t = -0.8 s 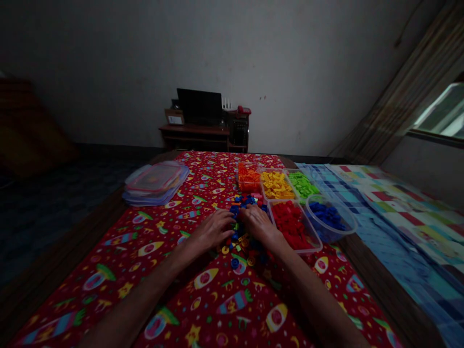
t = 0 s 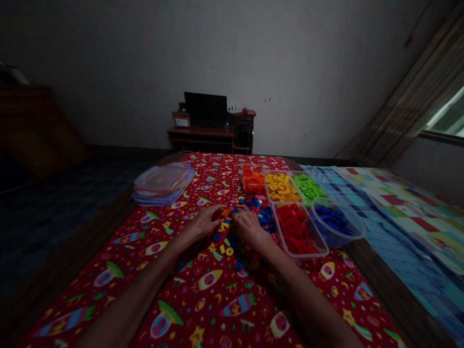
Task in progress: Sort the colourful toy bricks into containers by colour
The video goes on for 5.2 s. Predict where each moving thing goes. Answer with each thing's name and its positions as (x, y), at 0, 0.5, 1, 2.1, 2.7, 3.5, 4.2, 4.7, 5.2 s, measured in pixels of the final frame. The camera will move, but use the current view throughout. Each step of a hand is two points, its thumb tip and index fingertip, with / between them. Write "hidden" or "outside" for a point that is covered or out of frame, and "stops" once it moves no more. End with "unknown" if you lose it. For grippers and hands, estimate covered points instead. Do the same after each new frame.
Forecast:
pile of mixed toy bricks: (241, 230) (241, 230) (241, 230) (241, 230) (241, 230) (253, 221) (253, 235) (247, 238) (247, 238)
handful of blue bricks: hidden (236, 207) (241, 202) (265, 201) (321, 199) hidden hidden hidden hidden
left hand: (222, 220)/(227, 208) (232, 214)/(238, 206) (239, 207)/(242, 200) (247, 205)/(243, 195) (235, 201)/(237, 200) (258, 227)/(256, 224) (258, 218)/(259, 219) (247, 220)/(250, 195) (241, 223)/(246, 194)
right hand: (236, 223)/(231, 222) (238, 208)/(235, 208) (247, 204)/(245, 201) (264, 205)/(259, 195) (320, 202)/(316, 191) (279, 196)/(273, 195) (283, 195)/(278, 193) (265, 215)/(259, 212) (254, 225)/(247, 221)

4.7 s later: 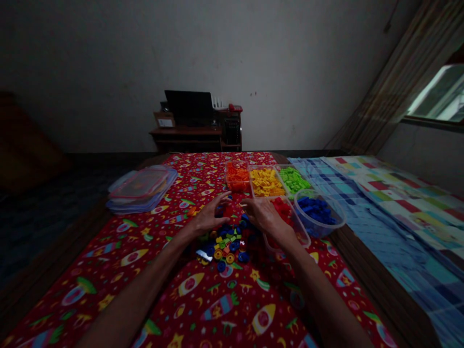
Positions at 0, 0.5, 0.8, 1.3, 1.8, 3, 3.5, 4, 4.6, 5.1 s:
left hand: (230, 219)/(232, 193) (223, 223)/(227, 193) (224, 217)/(227, 195) (232, 211)/(229, 195) (215, 207)/(218, 203) (203, 203)/(205, 202) (213, 209)/(218, 206) (220, 212)/(225, 206) (211, 201)/(214, 198) (223, 203)/(226, 196)
right hand: (247, 212)/(241, 210) (236, 224)/(229, 220) (263, 204)/(266, 206) (240, 218)/(233, 208) (261, 213)/(254, 211) (281, 214)/(277, 207) (263, 212)/(258, 212) (242, 216)/(237, 215) (231, 209)/(227, 206) (225, 210)/(222, 201)

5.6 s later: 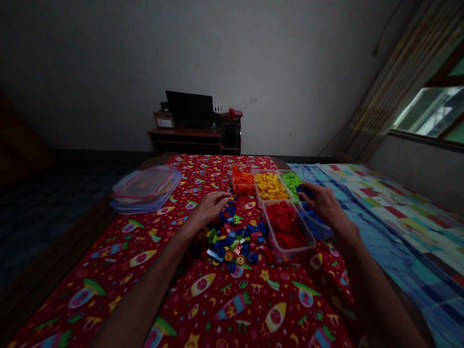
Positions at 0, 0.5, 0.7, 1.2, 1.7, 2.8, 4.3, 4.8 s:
pile of mixed toy bricks: (233, 238) (223, 231) (222, 232) (221, 230) (234, 248) (232, 242) stops
left hand: (230, 199)/(233, 198) (274, 261)/(263, 225) (281, 275)/(267, 229) (266, 248)/(267, 231) (237, 227)/(238, 216) (213, 220)/(218, 218) (229, 215)/(230, 209) (207, 211)/(203, 207)
right hand: (300, 194)/(296, 187) (301, 193)/(297, 191) (283, 190)/(280, 188) (252, 201)/(250, 201) (257, 211)/(250, 207) (238, 223)/(232, 226) (293, 191)/(286, 190) (300, 194)/(295, 193)

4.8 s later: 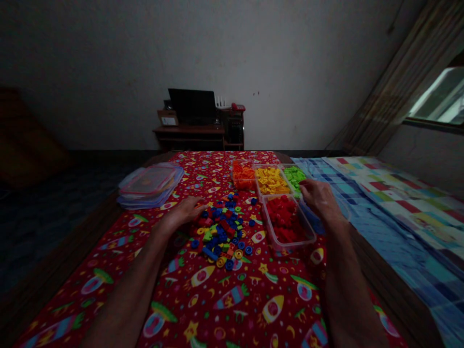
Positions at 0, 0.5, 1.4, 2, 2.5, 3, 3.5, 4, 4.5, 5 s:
left hand: (207, 206)/(204, 202) (225, 200)/(226, 196) (225, 214)/(225, 213) (229, 201)/(227, 207) (206, 215)/(207, 212) (213, 226)/(216, 223) (226, 221)/(226, 223) (208, 224)/(208, 222) (207, 218)/(206, 215) (212, 220)/(217, 215)
right hand: (301, 187)/(295, 187) (250, 225)/(242, 222) (248, 220)/(239, 214) (279, 189)/(272, 180) (314, 184)/(309, 179) (235, 235)/(222, 223) (232, 231)/(220, 216) (292, 207)/(287, 205) (254, 212)/(248, 214) (233, 222)/(228, 219)

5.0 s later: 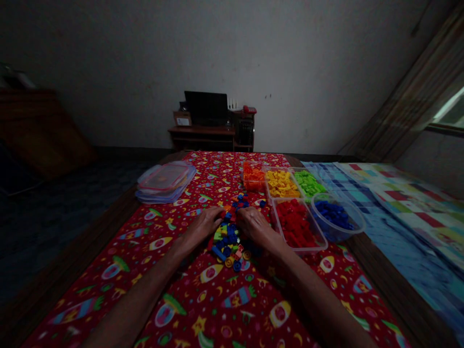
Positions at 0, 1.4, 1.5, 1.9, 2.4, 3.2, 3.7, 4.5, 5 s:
pile of mixed toy bricks: (231, 236) (231, 236) (231, 236) (234, 230) (236, 224) (241, 223) stops
handful of blue bricks: hidden hidden hidden hidden hidden hidden hidden (246, 214) (327, 201)
left hand: (222, 219)/(227, 214) (218, 220)/(219, 210) (219, 231)/(219, 213) (236, 261)/(235, 225) (234, 223)/(231, 218) (224, 220)/(226, 213) (226, 214)/(224, 210) (224, 208)/(226, 207) (240, 231)/(243, 231)
right hand: (242, 222)/(238, 218) (298, 210)/(295, 205) (288, 214)/(282, 212) (250, 255)/(238, 236) (244, 225)/(239, 217) (240, 226)/(235, 218) (237, 228)/(235, 226) (242, 215)/(238, 213) (324, 197)/(324, 193)

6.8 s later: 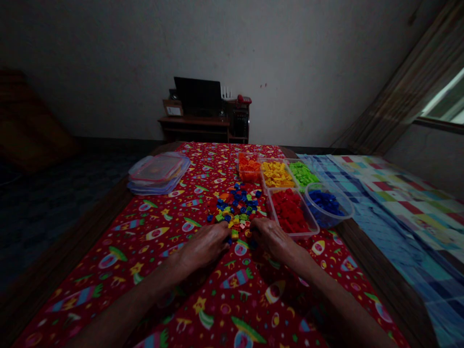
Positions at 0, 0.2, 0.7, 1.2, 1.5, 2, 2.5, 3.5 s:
handful of blue bricks: hidden (234, 226) (246, 232) (326, 187) hidden hidden hidden hidden
long blue toy brick: hidden hidden hidden (220, 226) (220, 226) (219, 225) (226, 226) (239, 228)
left hand: (226, 241)/(230, 242) (237, 231)/(239, 225) (244, 233)/(240, 215) (251, 245)/(258, 236) (253, 249)/(256, 250) (222, 216)/(228, 218) (219, 230)/(221, 224) (236, 232)/(237, 230)
right hand: (259, 238)/(251, 230) (250, 234)/(246, 229) (244, 241)/(233, 231) (325, 190)/(322, 184) (308, 188)/(302, 187) (256, 232)/(248, 227) (257, 235)/(245, 225) (236, 236)/(229, 227)

